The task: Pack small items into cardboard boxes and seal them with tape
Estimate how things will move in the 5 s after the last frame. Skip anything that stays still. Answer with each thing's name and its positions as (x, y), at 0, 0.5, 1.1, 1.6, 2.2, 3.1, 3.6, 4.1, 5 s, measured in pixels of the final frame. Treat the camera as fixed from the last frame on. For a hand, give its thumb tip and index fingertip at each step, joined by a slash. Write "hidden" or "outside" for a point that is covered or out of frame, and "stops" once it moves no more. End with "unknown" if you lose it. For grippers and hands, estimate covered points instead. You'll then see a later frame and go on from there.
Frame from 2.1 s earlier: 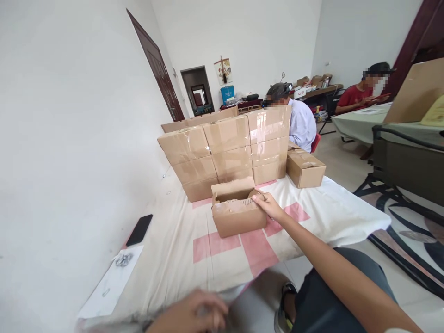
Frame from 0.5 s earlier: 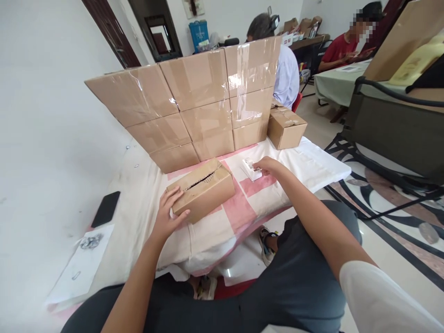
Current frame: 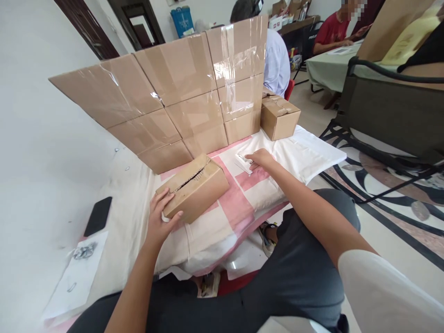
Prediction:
strip of clear tape: hidden hidden hidden hidden hidden (210, 214) (207, 232) (193, 220) (168, 197)
left hand: (181, 209)/(175, 194) (180, 209)/(173, 195) (181, 210)/(173, 195) (182, 211)/(172, 194) (181, 212)/(170, 195) (199, 231)/(196, 228) (202, 234)/(201, 232) (199, 248)/(201, 248) (169, 199)/(167, 201)
right hand: (242, 158)/(251, 157) (247, 162)/(261, 159) (251, 164)/(257, 165) (252, 165)/(253, 168) (252, 165)/(255, 170) (213, 218)/(227, 221) (210, 240)/(217, 244) (215, 193)/(225, 198) (197, 179)/(191, 171)

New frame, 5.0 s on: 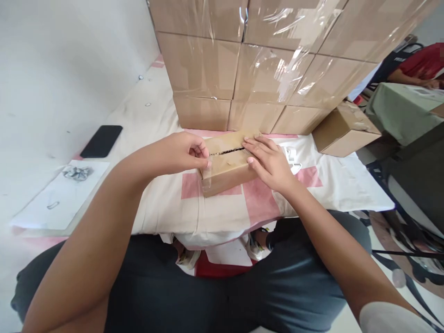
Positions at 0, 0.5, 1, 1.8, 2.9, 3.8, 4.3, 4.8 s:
crumpled bunch of sticker labels: (78, 173) (78, 173) (78, 173) (78, 173) (78, 173) (78, 173) (88, 166) (82, 151)
left hand: (212, 166)/(205, 167) (208, 158)/(203, 151) (214, 159)/(210, 153) (206, 162)/(201, 148) (172, 159)/(173, 164) (60, 179)/(52, 175) (86, 170)/(83, 170) (91, 156)/(91, 161)
right hand: (248, 158)/(239, 144) (249, 159)/(240, 145) (249, 159)/(242, 145) (248, 158)/(241, 145) (249, 161)/(240, 145) (240, 177)/(236, 157) (236, 191)/(226, 188) (231, 202)/(219, 202)

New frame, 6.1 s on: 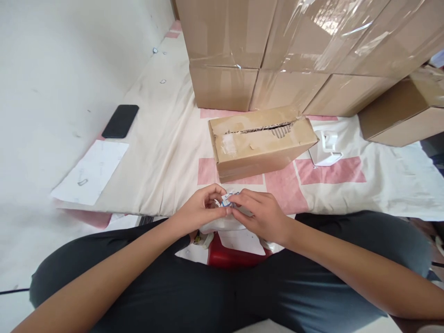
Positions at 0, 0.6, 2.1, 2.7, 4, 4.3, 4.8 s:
left hand: (234, 216)/(226, 200) (230, 201)/(226, 197) (230, 197)/(223, 199) (231, 207)/(223, 201) (224, 204)/(224, 196) (230, 212)/(227, 197) (227, 210)/(228, 196)

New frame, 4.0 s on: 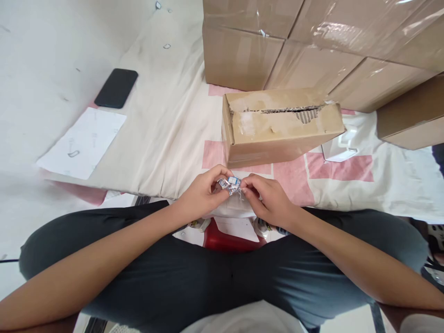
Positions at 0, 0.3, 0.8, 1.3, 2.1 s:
crumpled bunch of sticker labels: (230, 185) (231, 188) (231, 188) (234, 186) (231, 173)
left hand: (232, 191)/(233, 182) (238, 200)/(235, 184) (235, 197)/(237, 183) (238, 188)/(236, 180) (229, 179)/(226, 166)
right hand: (245, 190)/(242, 192) (243, 191)/(242, 192) (243, 191)/(242, 193) (247, 188)/(245, 192) (247, 187)/(247, 163)

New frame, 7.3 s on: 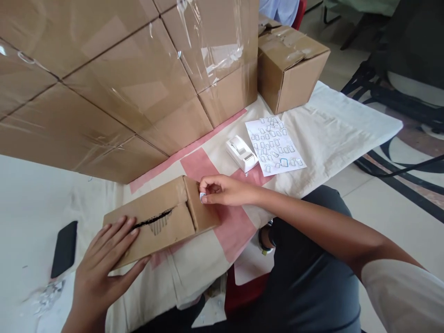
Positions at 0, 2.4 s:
small cardboard box with torn flaps: (160, 220) (334, 85)
left hand: (143, 250)/(139, 230) (102, 258)/(72, 242)
right hand: (200, 203)/(207, 197) (316, 121)/(362, 101)

